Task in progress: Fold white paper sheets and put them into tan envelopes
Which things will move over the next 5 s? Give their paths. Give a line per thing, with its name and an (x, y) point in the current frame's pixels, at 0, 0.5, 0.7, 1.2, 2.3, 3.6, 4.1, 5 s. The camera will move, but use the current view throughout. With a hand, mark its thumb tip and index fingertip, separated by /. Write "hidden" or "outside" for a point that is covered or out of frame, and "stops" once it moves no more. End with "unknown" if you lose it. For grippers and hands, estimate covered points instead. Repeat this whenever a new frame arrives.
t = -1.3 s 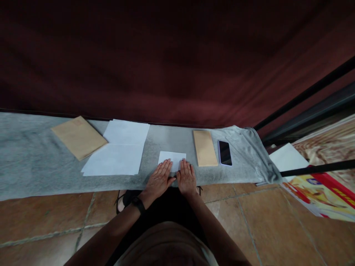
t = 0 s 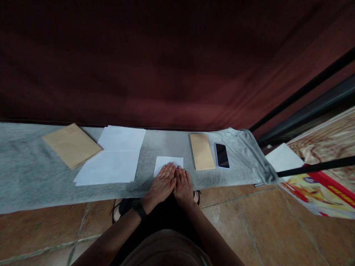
left hand: (173, 180)/(175, 167) (166, 168)/(166, 157) (164, 162)/(165, 156) (163, 164)/(162, 163) unknown
right hand: (173, 183)/(175, 170) (173, 182)/(176, 170) (173, 182)/(176, 170) (172, 184)/(175, 172) (183, 176)/(184, 170) (175, 173)/(179, 161) (166, 188)/(169, 174) (173, 186)/(175, 173)

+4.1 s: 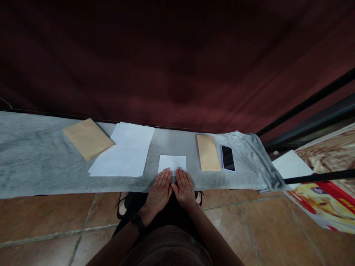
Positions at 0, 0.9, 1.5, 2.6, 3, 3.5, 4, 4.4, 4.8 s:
left hand: (169, 187)/(172, 173) (178, 170)/(177, 158) (169, 170)/(171, 158) (168, 171)/(164, 159) (174, 178)/(173, 166) (172, 178)/(170, 165) (168, 178)/(164, 164) (169, 185)/(171, 172) (167, 181)/(166, 168)
right hand: (173, 185)/(176, 172) (180, 184)/(182, 172) (173, 172)/(174, 162) (180, 169)/(184, 159) (179, 170)/(182, 160) (175, 175)/(180, 163) (180, 174)/(185, 163) (171, 185)/(175, 172) (179, 179)/(181, 168)

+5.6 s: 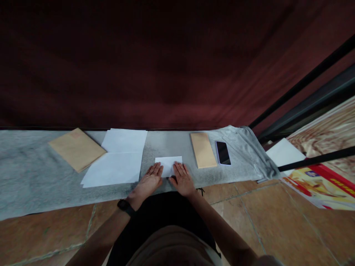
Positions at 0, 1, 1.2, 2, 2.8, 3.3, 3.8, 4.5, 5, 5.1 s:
left hand: (159, 178)/(163, 168) (160, 169)/(153, 156) (158, 166)/(156, 153) (169, 170)/(168, 161) (184, 172)/(184, 162) (168, 172)/(165, 161) (167, 173)/(164, 161) (173, 181)/(174, 170) (173, 174)/(173, 162) (171, 175)/(171, 164)
right hand: (171, 178)/(173, 166) (184, 167)/(186, 164) (184, 170)/(184, 163) (171, 174)/(171, 163) (184, 176)/(179, 170) (183, 176)/(179, 169) (175, 172)/(176, 161) (172, 174)/(172, 163) (176, 169)/(177, 159) (176, 171)/(176, 161)

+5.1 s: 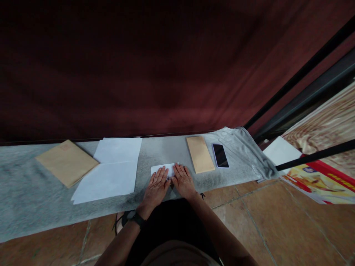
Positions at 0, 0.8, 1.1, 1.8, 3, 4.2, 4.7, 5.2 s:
folded white paper sheet: (165, 174) (166, 175) (166, 175) (166, 176) (166, 175) (166, 174) (173, 167) (170, 173)
left hand: (168, 183)/(168, 171) (178, 184)/(181, 174) (177, 177)/(179, 167) (171, 191)/(172, 178) (174, 180)/(171, 168) (159, 178)/(157, 172) (168, 180)/(163, 172) (157, 180)/(156, 166)
right hand: (173, 179)/(173, 168) (179, 195)/(177, 184) (179, 195)/(177, 183) (174, 189)/(172, 177) (176, 179)/(176, 167) (170, 184)/(173, 170) (181, 170)/(177, 167) (184, 178)/(184, 168)

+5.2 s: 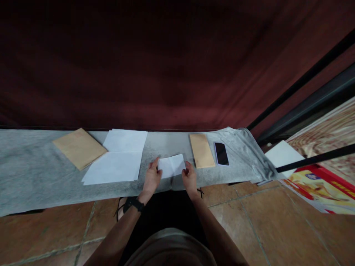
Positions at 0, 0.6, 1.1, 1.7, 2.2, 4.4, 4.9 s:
folded white paper sheet: (171, 166) (171, 166) (170, 167) (170, 167) (170, 167) (164, 164) (167, 167)
left hand: (159, 171)/(159, 158) (169, 176)/(172, 165) (169, 183)/(171, 169) (168, 181)/(167, 168) (175, 171)/(170, 160) (169, 177)/(167, 176) (159, 171)/(154, 162)
right hand: (185, 171)/(185, 162) (171, 173)/(172, 163) (177, 172)/(180, 161) (171, 170)/(172, 160) (174, 170)/(175, 160) (174, 169)/(170, 169) (180, 166)/(180, 159)

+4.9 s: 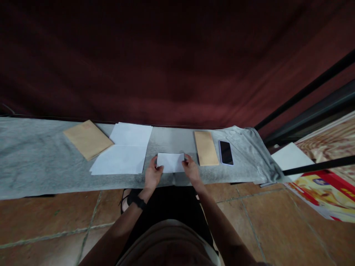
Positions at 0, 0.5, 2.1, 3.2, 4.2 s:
left hand: (163, 166)/(158, 157) (178, 170)/(178, 160) (162, 167)/(157, 156) (165, 164)/(161, 150) (168, 174)/(167, 161)
right hand: (184, 162)/(184, 156) (169, 174)/(168, 162) (179, 169)/(181, 159) (189, 164)/(191, 158) (175, 168)/(177, 157)

